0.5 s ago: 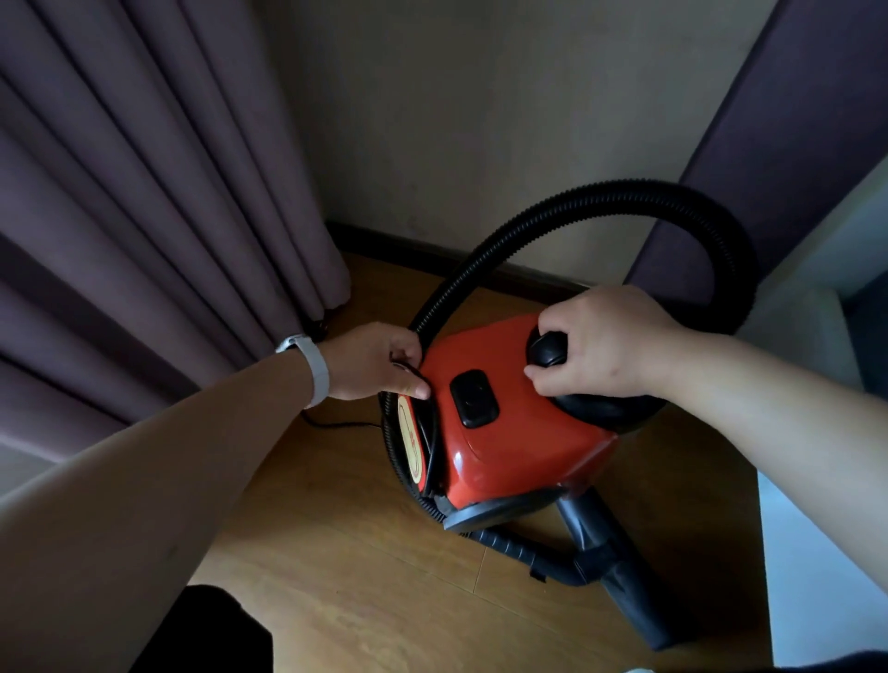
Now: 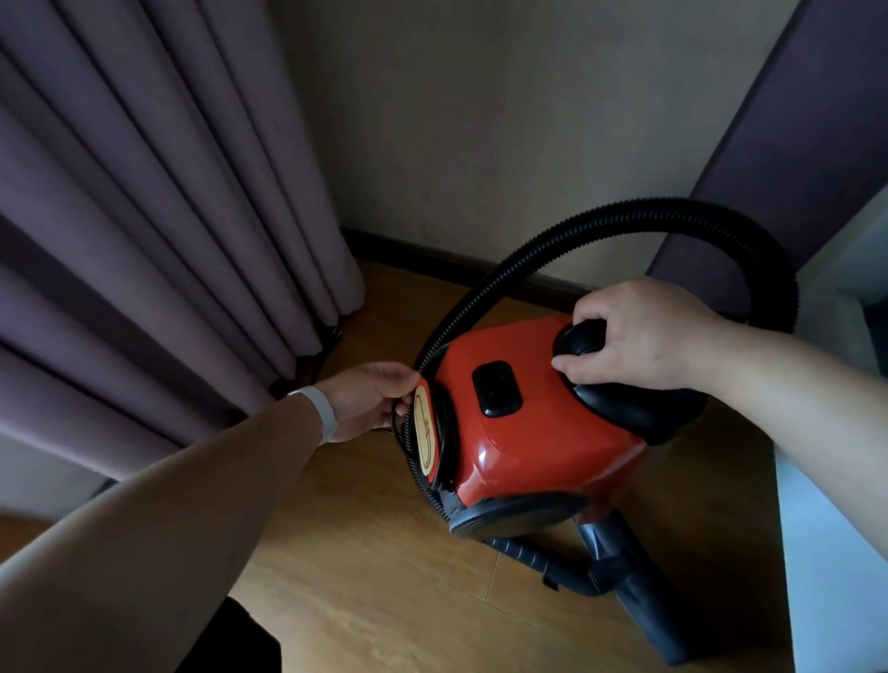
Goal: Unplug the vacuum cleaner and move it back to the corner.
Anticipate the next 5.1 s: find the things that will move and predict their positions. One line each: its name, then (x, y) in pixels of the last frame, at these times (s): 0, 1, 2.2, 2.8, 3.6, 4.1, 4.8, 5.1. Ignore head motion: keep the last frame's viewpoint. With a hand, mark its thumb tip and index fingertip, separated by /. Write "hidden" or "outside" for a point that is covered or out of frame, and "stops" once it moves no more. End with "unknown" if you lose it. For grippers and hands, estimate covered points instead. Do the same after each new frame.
red canister vacuum cleaner: (538, 409) (560, 380) (491, 397) (507, 375) (528, 376) (527, 376) (497, 381) (488, 407)
black power cord with plug: (413, 395) (440, 442) (340, 391) (411, 492) (447, 507) (486, 421) (391, 362) (391, 382)
left hand: (423, 382)/(418, 390) (450, 419)/(450, 436) (395, 339)/(386, 335) (382, 378)/(388, 383) (425, 429)/(418, 427) (464, 418)/(440, 419) (401, 291)/(392, 313) (408, 313)/(409, 301)
right hand: (546, 363)/(582, 353) (572, 313)/(614, 320) (511, 354)/(534, 330) (533, 320)/(568, 321) (543, 311)/(588, 321) (536, 322)/(577, 326) (509, 338)/(549, 331) (504, 357)/(538, 346)

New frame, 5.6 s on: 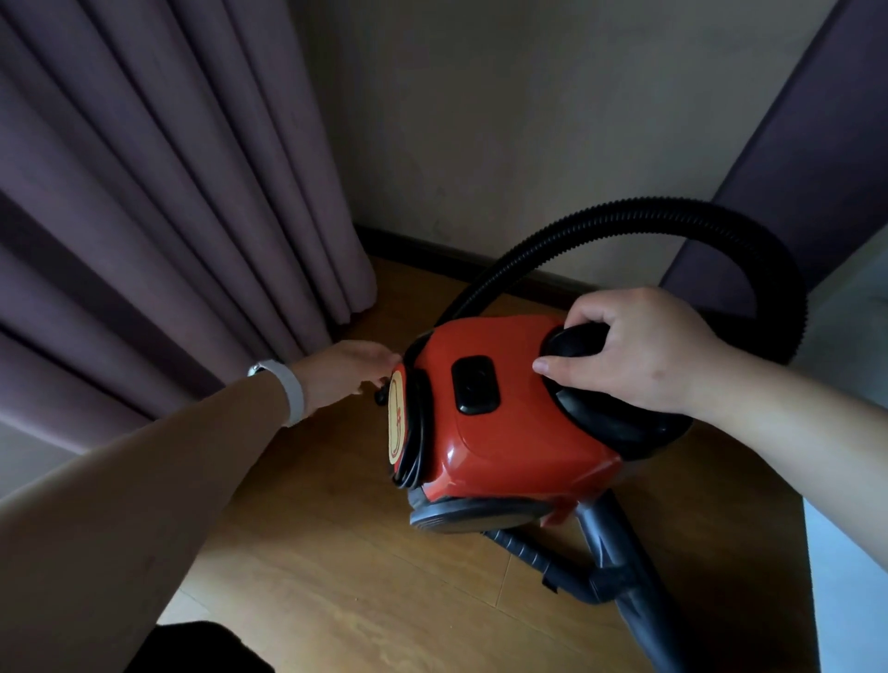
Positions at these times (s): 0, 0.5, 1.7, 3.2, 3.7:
red canister vacuum cleaner: (516, 413) (488, 412) (524, 360) (527, 364) (533, 364)
black power cord with plug: (413, 416) (423, 435) (468, 390) (472, 388) (477, 391)
left hand: (400, 356)/(407, 367) (404, 395)/(417, 404) (442, 363)/(451, 369) (479, 390)/(469, 389) (476, 378)/(474, 381)
right hand: (533, 362)/(563, 353) (488, 376)/(516, 358) (521, 334)/(542, 326) stops

